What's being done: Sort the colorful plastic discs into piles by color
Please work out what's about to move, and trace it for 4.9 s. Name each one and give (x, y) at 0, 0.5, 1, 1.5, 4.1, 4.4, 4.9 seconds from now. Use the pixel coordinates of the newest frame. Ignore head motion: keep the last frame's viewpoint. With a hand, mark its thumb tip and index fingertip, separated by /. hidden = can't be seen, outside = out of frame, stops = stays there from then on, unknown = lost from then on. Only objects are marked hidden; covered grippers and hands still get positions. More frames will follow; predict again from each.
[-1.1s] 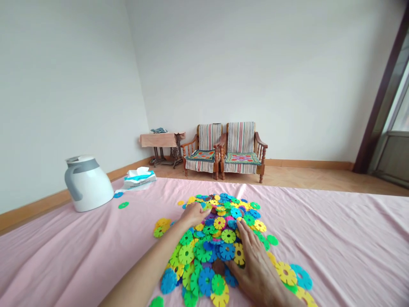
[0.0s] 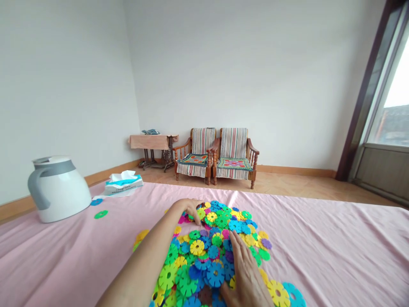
pile of colorful plastic discs: (208, 252) (201, 256) (202, 261) (201, 265) (200, 253) (203, 253) (204, 249)
left hand: (198, 227)/(205, 204) (206, 232)/(209, 219) (197, 222)/(194, 219) (192, 234)/(197, 227) outside (207, 296)/(213, 256) (208, 298)/(212, 251)
right hand: (230, 281)/(230, 234) (232, 283)/(228, 236) (234, 279)/(233, 234) (235, 280)/(232, 236) (223, 226)/(229, 212) (222, 232)/(220, 218) (206, 204)/(213, 197)

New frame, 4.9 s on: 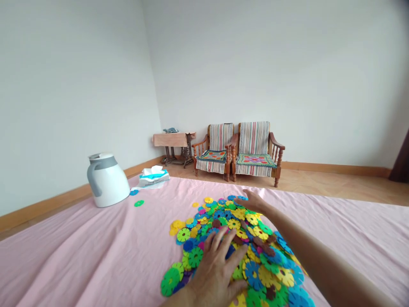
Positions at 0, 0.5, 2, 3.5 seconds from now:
pile of colorful plastic discs: (236, 243) (233, 247) (234, 249) (223, 250)
left hand: (248, 291)/(248, 246) (247, 290)/(240, 232) (228, 237)/(231, 225) outside
right hand: (234, 199)/(240, 192) (229, 211)/(229, 206) unknown

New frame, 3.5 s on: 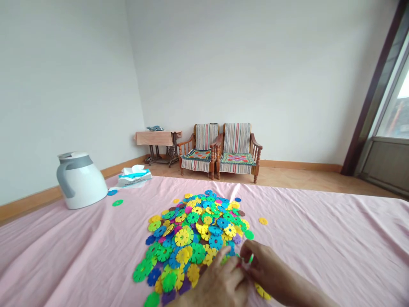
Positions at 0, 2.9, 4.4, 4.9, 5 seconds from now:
left hand: (250, 289)/(249, 286) (235, 280)/(237, 284) unknown
right hand: (256, 266)/(246, 263) (245, 230)/(243, 223) (269, 236)/(266, 230) (264, 235)/(263, 231) (264, 235)/(263, 232)

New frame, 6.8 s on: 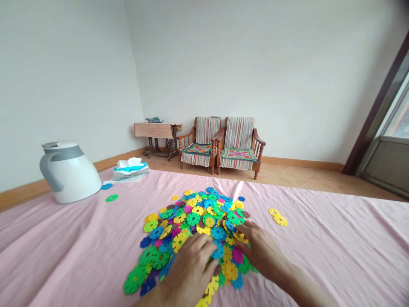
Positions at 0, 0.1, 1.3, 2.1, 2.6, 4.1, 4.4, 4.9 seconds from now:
yellow plastic disc: (241, 237) (241, 235) (281, 222) stops
green plastic disc: hidden hidden hidden (233, 218) hidden (303, 259) (310, 264) (310, 264)
right hand: (238, 241)/(233, 236) (240, 238)/(234, 239) (250, 234)/(245, 232) (236, 222)/(230, 219) (250, 213)/(246, 215) (302, 252)/(304, 257) (270, 230)/(265, 228) (254, 244)/(254, 236)

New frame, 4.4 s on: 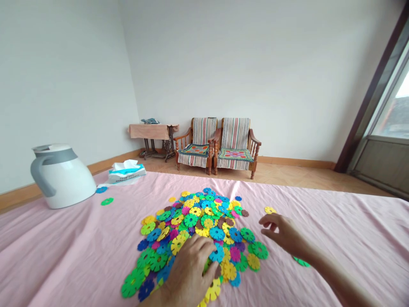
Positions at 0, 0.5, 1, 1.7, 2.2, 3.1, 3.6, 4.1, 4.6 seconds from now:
green plastic disc: (247, 235) (247, 235) (247, 235) (250, 230) (300, 254) (300, 259) hidden hidden hidden
green plastic disc: (259, 250) (259, 250) (259, 250) (259, 250) (259, 250) (293, 254) (300, 261) stops
green plastic disc: hidden hidden hidden hidden hidden hidden hidden (216, 215) (257, 223)
right hand: (266, 228)/(262, 226) (251, 243)/(251, 235) (249, 239)/(247, 232) (251, 230)/(252, 237) (298, 243)/(295, 247) (292, 246)/(286, 248) (251, 231)/(244, 227) (218, 216)/(214, 216) (256, 216)/(254, 220)

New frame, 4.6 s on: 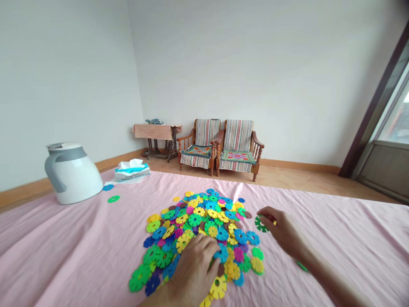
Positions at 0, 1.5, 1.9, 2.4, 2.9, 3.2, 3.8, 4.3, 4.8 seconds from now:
green plastic disc: (261, 223) hidden hidden (306, 260) stops
yellow plastic disc: (238, 206) (238, 205) (249, 205) (274, 214) (274, 214) (274, 214) hidden hidden hidden
yellow plastic disc: hidden hidden hidden hidden (224, 216) (224, 217) (254, 215) (278, 219) (275, 214)
yellow plastic disc: hidden hidden hidden hidden hidden hidden (258, 224) (258, 248) (258, 248)
right hand: (259, 217)/(257, 222) (233, 201)/(234, 199) (250, 201)/(250, 207) (276, 207)/(278, 206) (231, 222)/(225, 214) (226, 221)/(222, 225) (257, 213)/(258, 221) (277, 215)/(280, 220) (280, 215)/(279, 219)

